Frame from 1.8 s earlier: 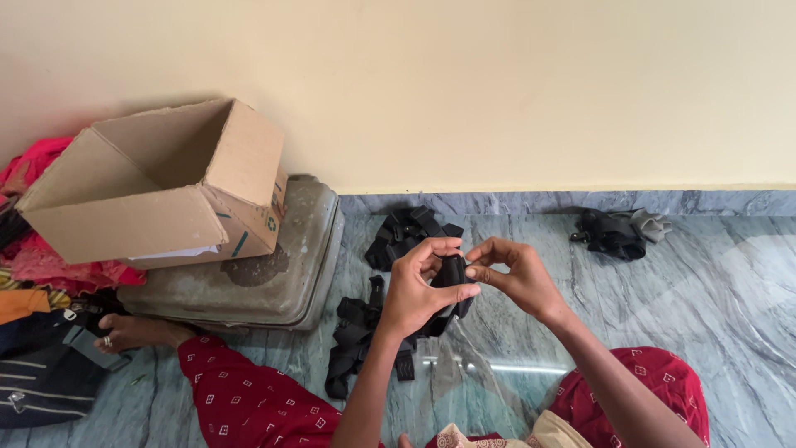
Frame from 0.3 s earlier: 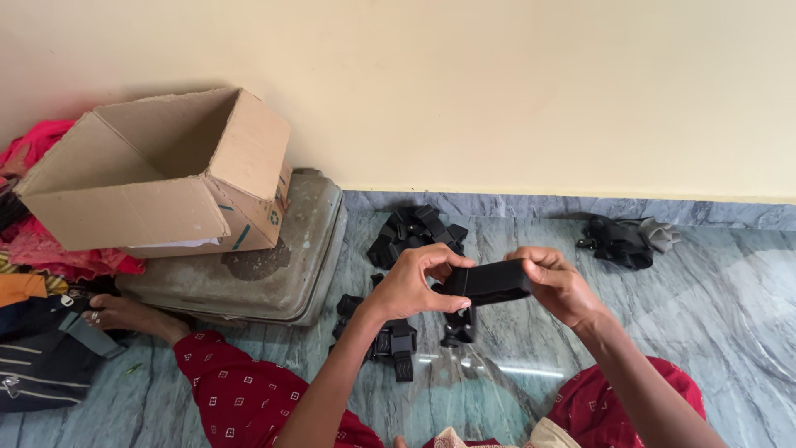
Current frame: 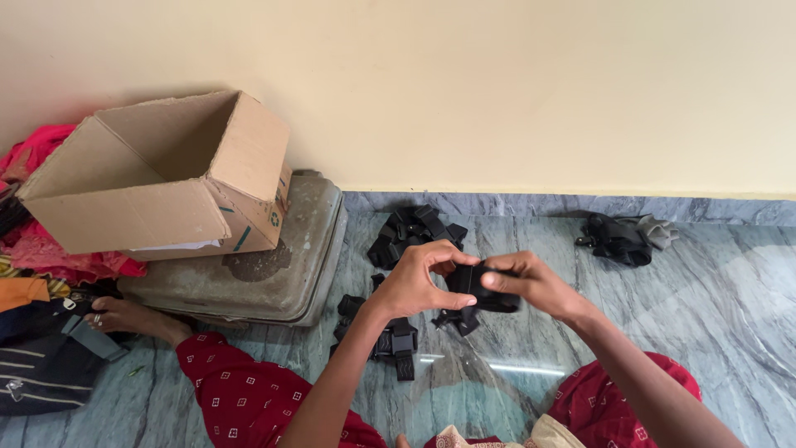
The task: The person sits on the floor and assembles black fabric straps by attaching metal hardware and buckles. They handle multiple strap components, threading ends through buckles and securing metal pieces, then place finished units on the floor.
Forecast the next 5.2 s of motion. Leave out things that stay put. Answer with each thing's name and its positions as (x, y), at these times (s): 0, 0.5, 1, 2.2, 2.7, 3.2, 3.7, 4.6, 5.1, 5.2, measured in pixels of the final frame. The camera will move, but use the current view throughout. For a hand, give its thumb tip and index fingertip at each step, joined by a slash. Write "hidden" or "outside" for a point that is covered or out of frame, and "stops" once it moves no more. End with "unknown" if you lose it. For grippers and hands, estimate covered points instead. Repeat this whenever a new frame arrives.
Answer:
black strap with camera mount: (475, 292) (483, 290) (450, 286) (462, 286) (466, 288) (463, 280) (452, 259) (467, 274) (454, 302) (457, 307)
left hand: (473, 304)/(478, 264) (473, 309)/(479, 271) (453, 275)/(452, 248) (430, 287)/(438, 264) (434, 265)/(457, 274) (445, 259)/(458, 256) (435, 241)/(450, 228) (446, 292)/(453, 271) (443, 281)/(451, 268) (445, 279)/(455, 267)
right hand: (486, 280)/(495, 298) (553, 253)/(532, 262) (478, 317)/(484, 234) (500, 278)/(492, 256) (485, 257)/(465, 247) (491, 262)/(480, 237) (462, 292)/(451, 284) (511, 252)/(485, 229) (493, 272)/(492, 282) (497, 276)/(492, 258)

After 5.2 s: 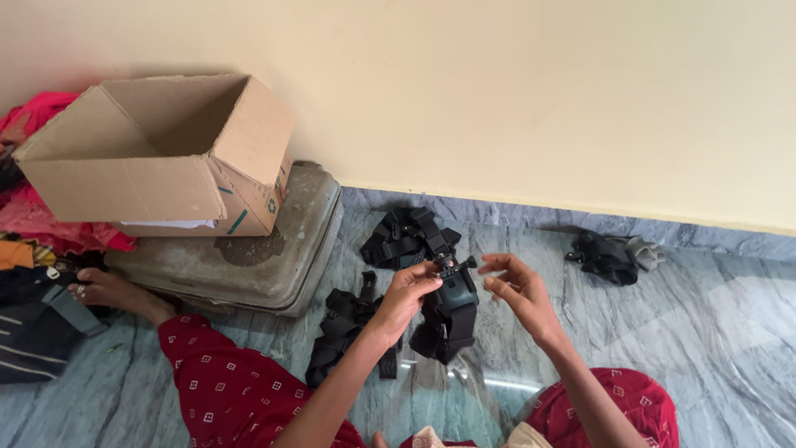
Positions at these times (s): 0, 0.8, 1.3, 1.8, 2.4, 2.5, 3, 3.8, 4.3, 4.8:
black strap with camera mount: (449, 309) (483, 290) (474, 293) (475, 294) (466, 302) (464, 302) (457, 307) (448, 315) (478, 314) (471, 311)
left hand: (440, 280)/(449, 270) (472, 298)/(470, 293) (467, 292)/(465, 282) (463, 292)/(464, 277) (461, 289)/(465, 288) (462, 291)/(464, 289) (442, 285)/(450, 294) (425, 286)/(432, 309) (450, 292)/(457, 290) (459, 294)/(467, 289)
right hand: (491, 281)/(486, 263) (507, 278)/(510, 266) (491, 294)/(488, 277) (492, 292)/(484, 287) (472, 314)/(480, 279) (479, 300)/(474, 282) (474, 310)/(475, 298) (468, 324)/(472, 315) (506, 288)/(505, 285) (495, 303)/(486, 277)

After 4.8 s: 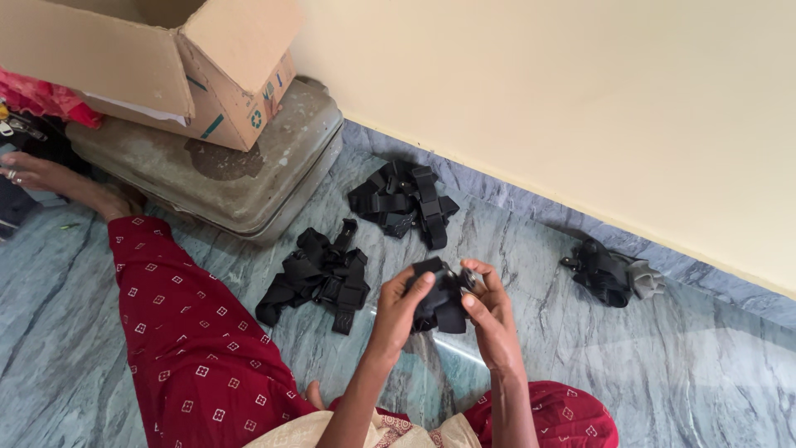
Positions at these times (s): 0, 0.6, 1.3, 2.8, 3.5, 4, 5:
black strap with camera mount: (440, 296) (448, 300) (451, 310) (489, 258) stops
black strap with camera mount: (599, 273) (599, 273) (599, 273) (601, 266) (445, 293) (447, 308) (441, 304)
left hand: (430, 276)/(442, 273) (436, 287)/(450, 274) (446, 303)/(454, 285) (422, 377)/(407, 321) (421, 298)/(411, 268) (428, 298)/(429, 278) (428, 289)/(417, 255)
right hand: (466, 297)/(466, 266) (465, 296)/(447, 295) (477, 290)/(462, 287) (560, 284)/(577, 272) (482, 282)/(474, 264) (473, 294)/(466, 270) (450, 302)/(457, 294)

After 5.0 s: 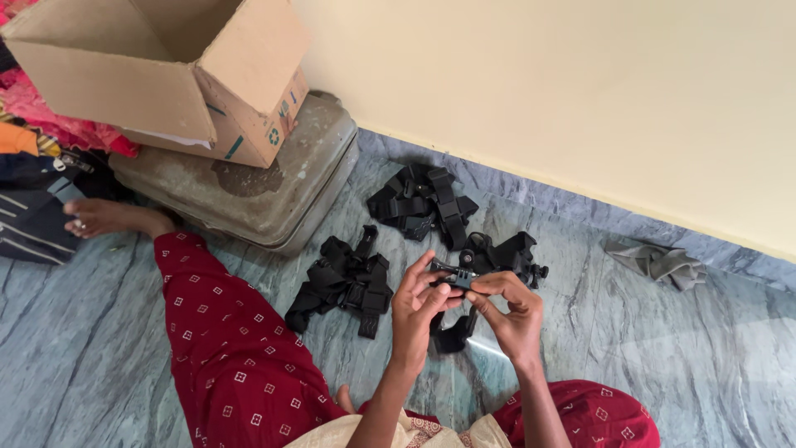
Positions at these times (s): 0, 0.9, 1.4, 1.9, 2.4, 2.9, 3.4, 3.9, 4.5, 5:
black strap with camera mount: (454, 299) (463, 276) (449, 309) (450, 313) (454, 314) (469, 305) (475, 308) stops
left hand: (444, 285)/(433, 252) (464, 298)/(451, 272) (428, 277)/(439, 274) (450, 291)/(445, 274) (458, 297)/(455, 280) (462, 300)/(462, 283) (466, 296)/(467, 282) (465, 297)/(466, 285) stops
right hand: (469, 297)/(474, 289) (482, 280)/(480, 272) (479, 294)/(485, 266) (472, 292)/(482, 277) (478, 288)/(480, 276) (485, 283)/(479, 282) (496, 280)/(491, 278) (492, 283)/(488, 285) (495, 292)/(497, 276) (495, 283)/(487, 287)

